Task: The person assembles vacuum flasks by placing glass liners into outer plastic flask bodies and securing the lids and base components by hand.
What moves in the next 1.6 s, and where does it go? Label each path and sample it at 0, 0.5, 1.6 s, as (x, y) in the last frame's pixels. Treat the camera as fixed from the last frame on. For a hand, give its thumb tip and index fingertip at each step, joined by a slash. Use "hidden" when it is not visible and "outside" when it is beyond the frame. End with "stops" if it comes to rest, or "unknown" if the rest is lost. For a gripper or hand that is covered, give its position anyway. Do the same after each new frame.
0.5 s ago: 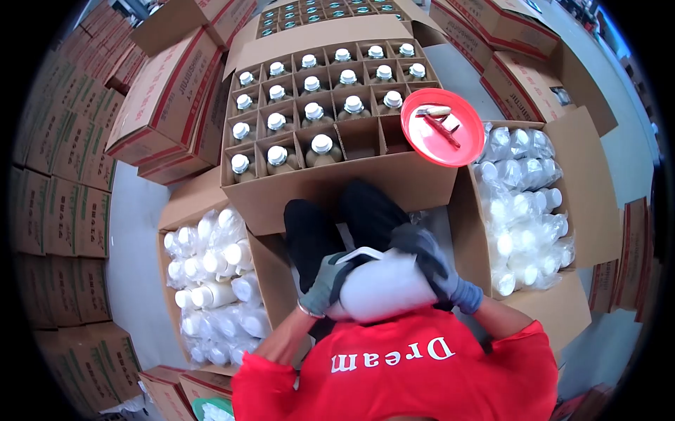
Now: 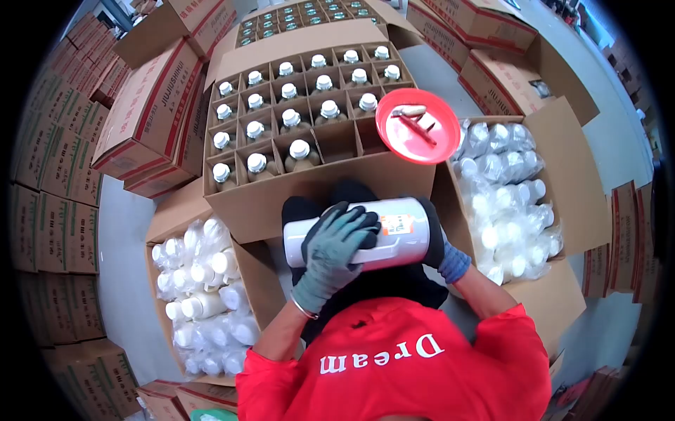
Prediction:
white plastic vacuum flask with handle: (364, 236) (371, 234) (357, 267)
left hand: (355, 242)/(366, 226) (345, 228)/(355, 207) (370, 266)/(379, 254)
right hand: (406, 228)/(405, 198) (422, 202)/(397, 194) (339, 220)/(326, 197)

